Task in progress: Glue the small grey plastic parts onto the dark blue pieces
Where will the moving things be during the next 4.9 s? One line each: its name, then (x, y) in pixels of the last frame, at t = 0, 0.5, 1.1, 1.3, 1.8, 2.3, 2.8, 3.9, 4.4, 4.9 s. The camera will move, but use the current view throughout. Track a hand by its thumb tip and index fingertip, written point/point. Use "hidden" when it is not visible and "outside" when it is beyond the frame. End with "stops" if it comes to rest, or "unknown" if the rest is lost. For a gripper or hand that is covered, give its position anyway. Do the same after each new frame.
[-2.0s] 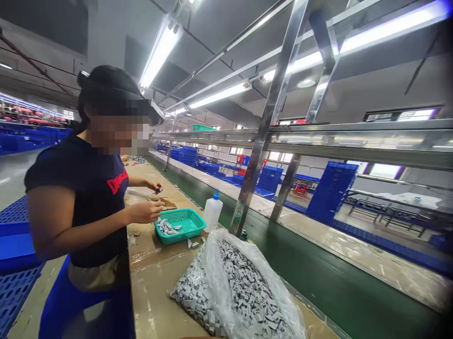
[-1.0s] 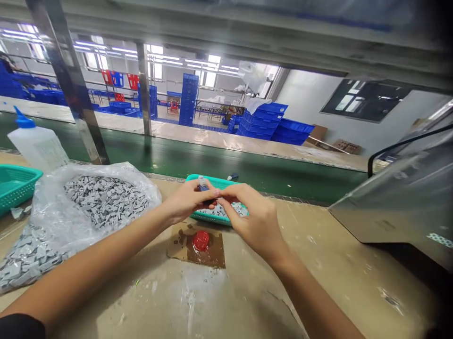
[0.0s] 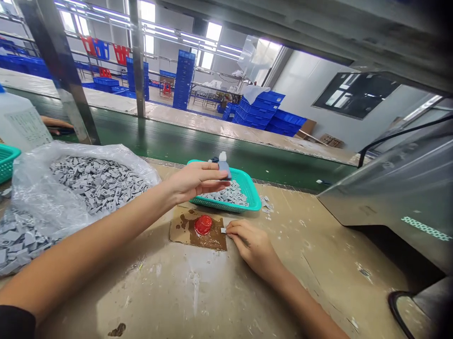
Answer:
white glue bottle with blue nozzle: (18, 122) (18, 122) (18, 122) (18, 122) (18, 122) (18, 122) (18, 122) (18, 122) (19, 108) (76, 183)
dark blue plastic piece: (224, 169) (207, 172) (210, 188) (217, 192) (225, 187) (222, 167) (183, 138) (154, 137) stops
small grey plastic part: (224, 230) (224, 233) (226, 238) (226, 239) (234, 190) (223, 177) hidden hidden hidden hidden
left hand: (228, 173)/(228, 170) (210, 182)/(207, 173) (216, 200)/(210, 185) (220, 204)/(213, 189) (229, 201)/(221, 192) (227, 178)/(228, 171) (190, 142)/(187, 145) (122, 203)/(124, 173) (12, 103)/outside (120, 227)/(94, 172)
right hand: (234, 231)/(226, 236) (236, 233)/(226, 238) (236, 239)/(227, 244) (238, 239)/(227, 244) (244, 193)/(240, 191) (228, 197)/(216, 182) (247, 184)/(237, 184) unknown

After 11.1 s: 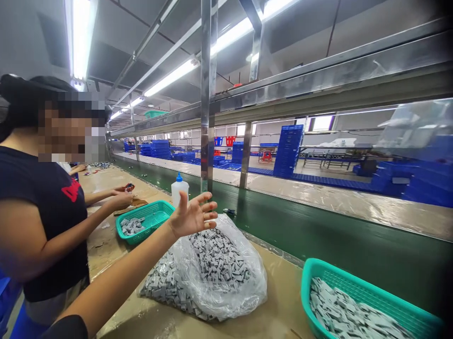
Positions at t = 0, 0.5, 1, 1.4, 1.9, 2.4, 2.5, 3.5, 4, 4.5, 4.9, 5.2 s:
dark blue plastic piece: (230, 213) (230, 209) (236, 194) (334, 338) (307, 312) outside outside outside outside outside outside outside
left hand: (181, 190)/(215, 203) (235, 208)/(231, 205) (244, 195)/(242, 195) (343, 307)/(360, 316) (309, 289)/(325, 302) outside outside (304, 332)/(307, 329) outside outside outside outside

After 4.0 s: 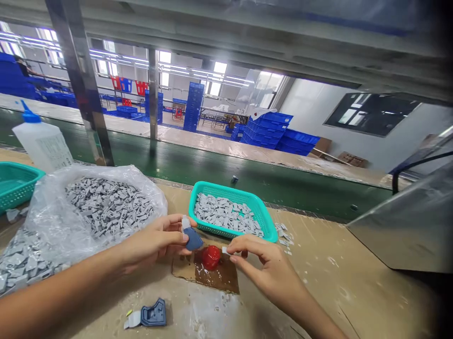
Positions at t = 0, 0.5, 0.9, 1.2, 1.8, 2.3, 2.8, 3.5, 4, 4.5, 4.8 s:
dark blue plastic piece: (190, 236) (188, 235) (206, 247) (207, 258) (205, 266) (202, 269) (207, 260) (169, 159) (174, 168) stops
dark blue plastic piece: (234, 179) (234, 179) (234, 179) (234, 179) (234, 179) (234, 179) (234, 179) hidden hidden (221, 238) (213, 248)
small grey plastic part: (226, 250) (222, 250) (238, 272) (236, 273) (237, 264) (211, 267) hidden hidden hidden hidden hidden
left hand: (193, 236)/(197, 223) (188, 236)/(192, 225) (196, 247)/(196, 237) (202, 259)/(203, 244) (203, 266)/(204, 245) (204, 274)/(211, 247) (207, 256)/(207, 238) (175, 168)/(174, 163) (176, 162)/(174, 159) (217, 255)/(228, 229) (214, 256)/(219, 234)
right hand: (233, 252)/(228, 256) (230, 251)/(224, 258) (246, 276)/(240, 280) (243, 276)/(238, 282) (247, 266)/(240, 269) (222, 268)/(210, 274) (214, 277)/(211, 246) (248, 219)/(235, 214) (251, 217)/(243, 210) (266, 281)/(252, 280) (266, 284)/(248, 283)

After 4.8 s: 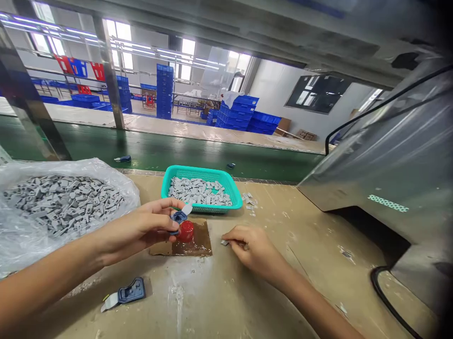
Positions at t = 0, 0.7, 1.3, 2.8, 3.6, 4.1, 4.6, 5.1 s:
dark blue plastic piece: (180, 218) (176, 229) (176, 213) (173, 217) (147, 180) (122, 162) (109, 153) (109, 153)
dark blue plastic piece: (231, 166) (231, 166) (231, 166) (231, 166) (231, 166) (231, 166) (148, 139) (161, 187)
small grey plastic part: (224, 242) (220, 244) (219, 247) (195, 210) hidden hidden hidden hidden
left hand: (180, 224)/(186, 206) (182, 240)/(191, 224) (185, 223)/(185, 210) (185, 219)/(188, 201) (165, 187)/(166, 182) (137, 150)/(134, 147) (159, 149)/(157, 149) (172, 185)/(170, 179)
right hand: (234, 241)/(220, 244) (232, 244)/(223, 248) (224, 248)/(221, 254) (200, 210)/(200, 208) (210, 191)/(206, 168) (216, 197)/(207, 200) (217, 194)/(218, 196) (207, 191)/(210, 191)

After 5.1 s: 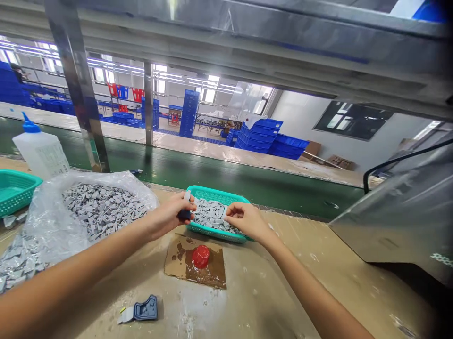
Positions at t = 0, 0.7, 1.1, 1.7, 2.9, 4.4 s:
dark blue plastic piece: (185, 211) (186, 228) (186, 232) (190, 224) (202, 227) (187, 174)
small grey plastic part: (225, 217) (209, 241) (203, 254) (221, 269) (220, 227) hidden
left hand: (193, 209)/(192, 202) (209, 240)/(199, 225) (209, 254)/(197, 235) (199, 228)/(210, 213) (206, 232)/(201, 219) (174, 179)/(178, 174)
right hand: (225, 218)/(228, 218) (205, 244)/(208, 245) (220, 257)/(205, 267) (230, 272)/(222, 274) (230, 228)/(225, 231) (235, 216)/(226, 218)

